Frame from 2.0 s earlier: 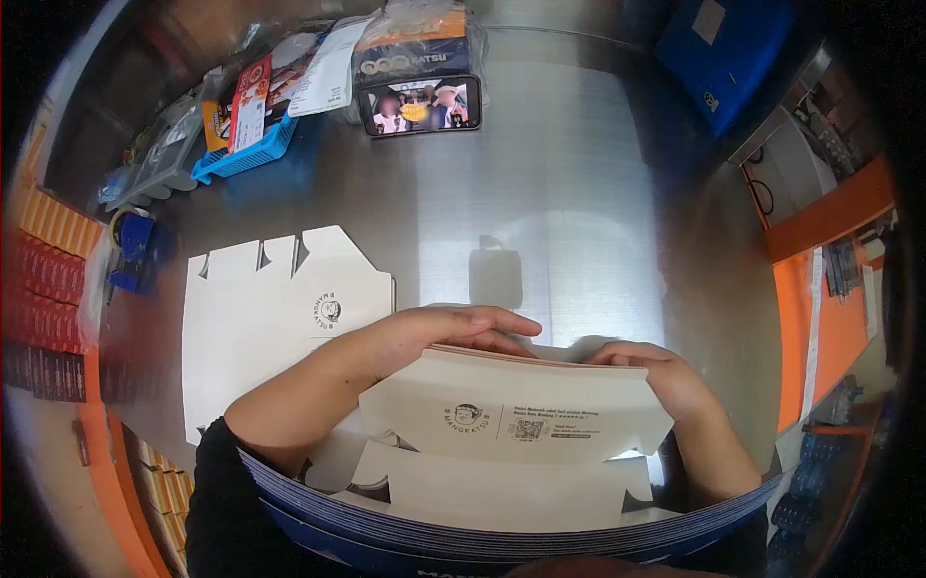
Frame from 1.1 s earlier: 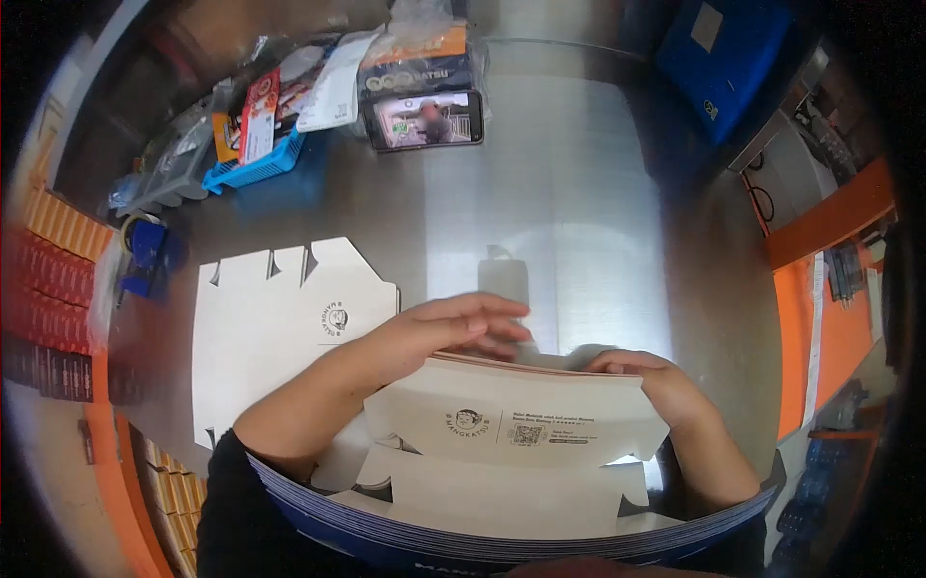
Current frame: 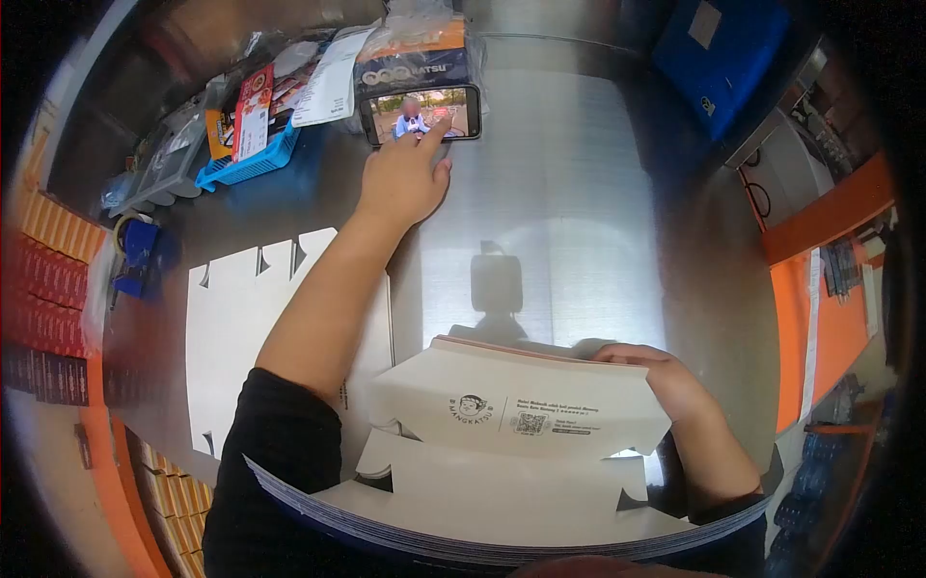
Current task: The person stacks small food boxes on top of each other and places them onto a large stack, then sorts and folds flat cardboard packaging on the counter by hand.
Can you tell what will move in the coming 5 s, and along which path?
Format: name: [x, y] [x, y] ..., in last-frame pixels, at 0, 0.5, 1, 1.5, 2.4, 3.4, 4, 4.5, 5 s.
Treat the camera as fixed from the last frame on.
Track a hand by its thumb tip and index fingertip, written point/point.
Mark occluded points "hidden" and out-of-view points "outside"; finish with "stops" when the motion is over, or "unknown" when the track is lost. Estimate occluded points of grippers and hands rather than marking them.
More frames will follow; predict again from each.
stack of white and blue flat cardboard box blanks: [503, 474] [504, 475] [504, 475] [504, 476] [484, 536] [680, 507] [694, 473] [588, 488] [575, 478]
left hand: [442, 165]/[444, 119] [450, 169]/[450, 123] [451, 171]/[454, 130] [457, 177]/[453, 151] [258, 540]/[279, 523] outside outside [430, 291]/[444, 167] [432, 397]/[426, 374]
right hand: [609, 364]/[589, 362] [612, 365]/[590, 363] [611, 366]/[590, 363] [610, 364]/[589, 363] [615, 436]/[598, 418] [703, 492]/[718, 460] [719, 487]/[726, 457] [699, 526]/[692, 501] [689, 508]/[682, 486]

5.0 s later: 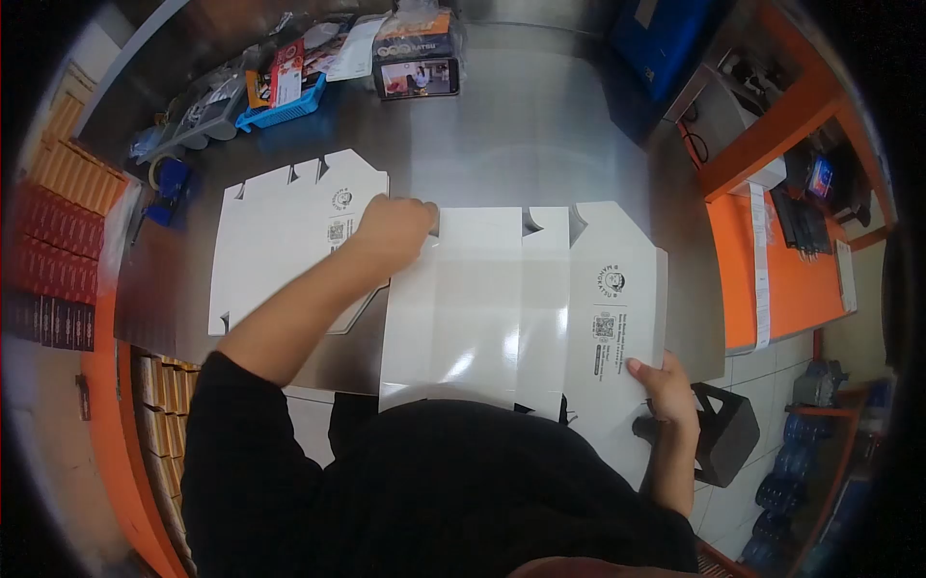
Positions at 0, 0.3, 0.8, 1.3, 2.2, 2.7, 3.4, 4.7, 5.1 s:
stack of white and blue flat cardboard box blanks: [521, 315] [513, 313] [513, 320] [509, 347] [494, 350] [487, 347] [473, 329] [504, 275] [497, 272]
left hand: [414, 249]/[411, 231] [414, 279]/[411, 269] [466, 214]/[476, 170] [472, 302]/[473, 293] [462, 292]/[463, 287] [461, 296]/[467, 284] [412, 284]/[405, 275] [481, 337]/[483, 330] [480, 335]/[485, 326]
right hand: [630, 364]/[623, 349] [626, 351]/[618, 337] [628, 379]/[622, 358] [599, 291]/[589, 241] [537, 323]/[520, 282] [570, 268]/[569, 259] [599, 379]/[596, 352] [531, 407]/[523, 360] [535, 380]/[537, 359]

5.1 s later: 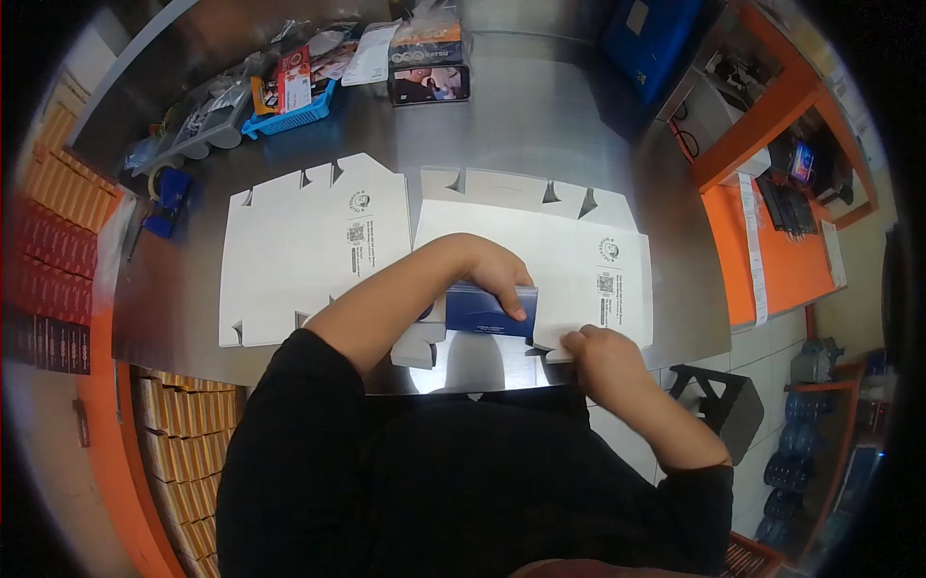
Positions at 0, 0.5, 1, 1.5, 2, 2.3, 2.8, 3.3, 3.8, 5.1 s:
stack of white and blue flat cardboard box blanks: [532, 263] [534, 260] [535, 258] [532, 261] [531, 256] [529, 255] [529, 247] [589, 217] [593, 207] [593, 207]
left hand: [520, 323]/[520, 316] [515, 327]/[521, 319] [515, 325]/[522, 318] [518, 320]/[522, 315] [520, 328]/[521, 319] [420, 366]/[432, 319] [398, 317]/[413, 299] [537, 287]/[520, 287] [507, 279]/[531, 291] [503, 278]/[531, 303]
right hand: [573, 362]/[574, 342] [555, 329]/[560, 319] [564, 342]/[573, 292] [609, 366]/[596, 343] [598, 329]/[590, 326] [602, 324]/[593, 322] [600, 321]/[591, 318] [686, 278]/[671, 265] [459, 355]/[441, 362] [470, 339]/[465, 334]

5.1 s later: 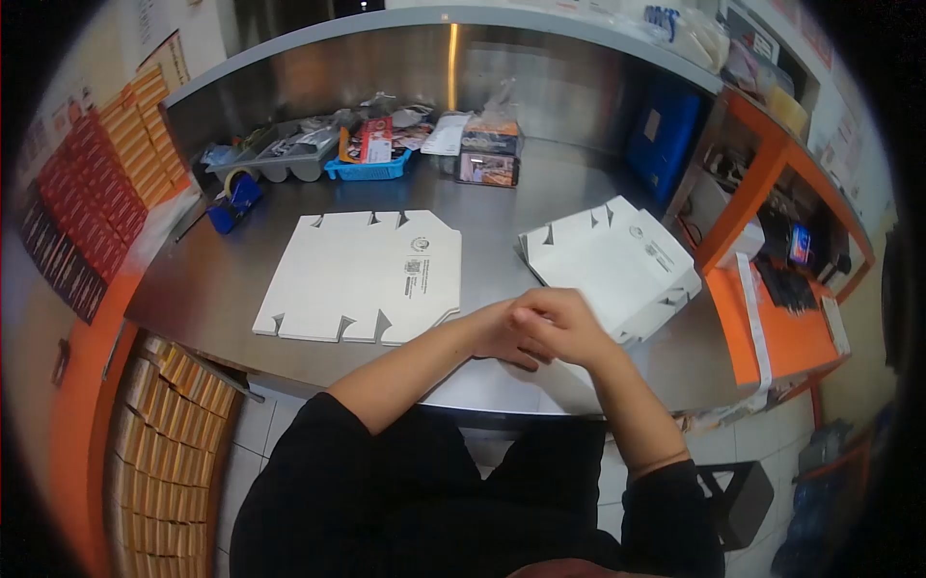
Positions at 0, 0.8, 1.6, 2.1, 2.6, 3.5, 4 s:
left hand: [541, 298]/[560, 328] [547, 313]/[560, 332] [542, 314]/[557, 333] [544, 318]/[558, 335] [546, 317]/[559, 336] [546, 321]/[559, 335] [426, 228]/[417, 212]
right hand: [519, 314]/[513, 318] [759, 402]/[785, 385] [696, 364]/[711, 345] [694, 362]/[702, 343] [705, 371]/[715, 353] [695, 277]/[558, 331] [661, 249]/[551, 273]

